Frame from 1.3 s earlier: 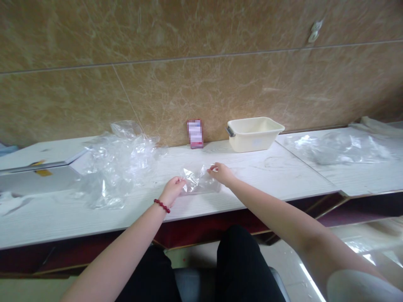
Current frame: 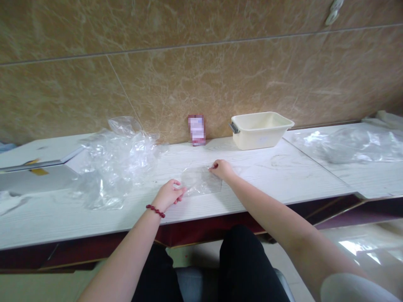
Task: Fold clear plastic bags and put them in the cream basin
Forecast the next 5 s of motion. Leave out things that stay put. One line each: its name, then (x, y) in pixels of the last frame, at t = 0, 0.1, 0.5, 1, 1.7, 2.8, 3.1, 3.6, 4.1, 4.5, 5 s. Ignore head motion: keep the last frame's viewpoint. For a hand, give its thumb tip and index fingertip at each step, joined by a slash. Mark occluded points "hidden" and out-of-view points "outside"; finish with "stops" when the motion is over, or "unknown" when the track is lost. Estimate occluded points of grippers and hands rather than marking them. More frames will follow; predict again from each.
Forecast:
left hand: (187, 188)/(182, 186) (187, 188)/(182, 186) (186, 183)/(182, 181) (187, 181)/(183, 177) (183, 183)/(182, 179) (196, 180)/(197, 172) (199, 186)/(197, 176) (180, 187)/(176, 178) (189, 183)/(191, 175) (197, 181)/(195, 172) (194, 184)/(186, 173)
right hand: (210, 170)/(213, 169) (210, 170)/(213, 169) (208, 170)/(211, 169) (208, 168)/(210, 168) (215, 169)/(217, 170) (205, 174)/(205, 168) (201, 179)/(205, 167) (198, 184)/(201, 171) (199, 182)/(201, 170) (200, 180)/(200, 170) (217, 177)/(218, 167)

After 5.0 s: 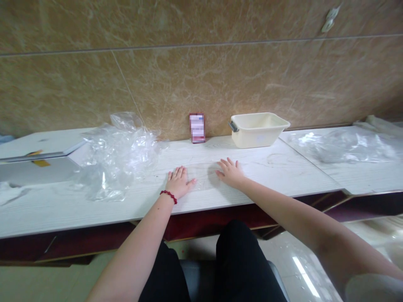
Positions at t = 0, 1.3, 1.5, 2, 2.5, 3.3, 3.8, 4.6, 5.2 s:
clear plastic bag: (203, 177) (194, 161) (193, 163) (194, 164) (198, 166) (199, 164) (200, 162) (201, 159) (197, 157)
left hand: (194, 179)/(186, 169) (187, 154)/(190, 153) (186, 158)/(189, 156) (187, 162)/(189, 157) (188, 161)/(187, 157) (186, 158)/(194, 160) (187, 157)/(194, 157) (187, 157)/(185, 160) (185, 155)/(186, 155)
right hand: (216, 173)/(217, 164) (208, 148)/(202, 158) (204, 163)/(203, 162) (204, 159)/(203, 159) (207, 157)/(206, 158) (210, 156)/(210, 158) (212, 156)/(212, 158) (209, 151)/(212, 148) (199, 164)/(198, 165)

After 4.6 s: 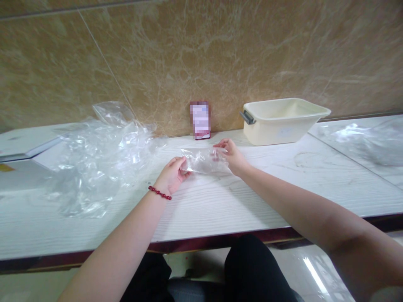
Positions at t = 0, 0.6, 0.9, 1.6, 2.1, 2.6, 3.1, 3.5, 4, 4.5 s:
clear plastic bag: (205, 161) (200, 158) (201, 157) (199, 165) (203, 167) (203, 169) (204, 171) (201, 165) (198, 162) (197, 162)
left hand: (186, 158)/(184, 163) (183, 156)/(185, 156) (183, 157)/(186, 155) (188, 165)/(182, 166) (188, 166)/(187, 162) (189, 167)/(189, 164) (191, 171)/(193, 163) (187, 162)/(188, 155) (181, 158)/(180, 151) (182, 159)/(182, 152)
right hand: (216, 150)/(220, 146) (202, 168)/(201, 170) (204, 167)/(204, 164) (212, 164)/(216, 154) (212, 160)/(210, 156) (211, 167)/(208, 158) (213, 164)/(208, 162) (213, 155)/(215, 152) (211, 152)/(212, 160) (204, 166)/(205, 168)

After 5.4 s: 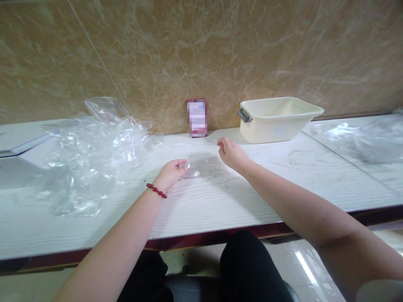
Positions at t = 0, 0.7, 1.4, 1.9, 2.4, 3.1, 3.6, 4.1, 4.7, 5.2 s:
clear plastic bag: (201, 167) (194, 170) (196, 171) (191, 157) (208, 163) (204, 172) (196, 164) (194, 167) (198, 167) (205, 151)
left hand: (189, 169)/(188, 162) (193, 171)/(195, 162) (191, 179)/(193, 163) (185, 168)/(178, 146) (211, 186)/(226, 176) (199, 163)/(199, 151) (192, 160)/(185, 144) (189, 159)/(182, 143) (191, 161)/(185, 143) (188, 158)/(182, 144)
right hand: (222, 151)/(216, 146) (198, 172)/(193, 163) (202, 171)/(203, 158) (205, 153)/(196, 154) (209, 157)/(204, 157) (203, 161)/(199, 160) (201, 166)/(196, 166) (201, 163)/(195, 165) (202, 158)/(201, 161) (212, 142)/(211, 145)

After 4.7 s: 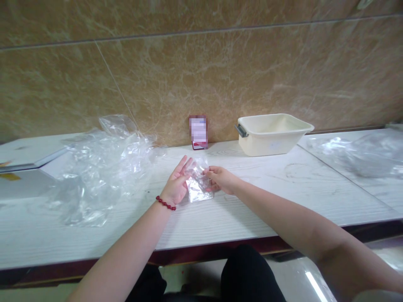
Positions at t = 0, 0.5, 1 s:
clear plastic bag: (199, 180) (205, 164) (242, 111)
right hand: (203, 171)/(202, 174) (212, 157)/(211, 159) (248, 104)/(247, 107)

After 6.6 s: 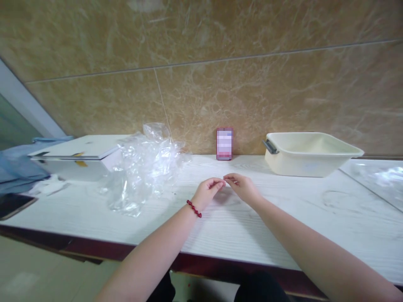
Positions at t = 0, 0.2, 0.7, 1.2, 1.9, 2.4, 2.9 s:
clear plastic bag: hidden hidden (169, 166) (168, 165) (173, 172) (194, 169) (216, 176)
left hand: (223, 183)/(225, 183) (224, 186)/(223, 183) (174, 174)/(175, 165) (170, 174)/(169, 178) (166, 161)/(157, 166) (183, 153)/(173, 161) (192, 160)/(188, 167)

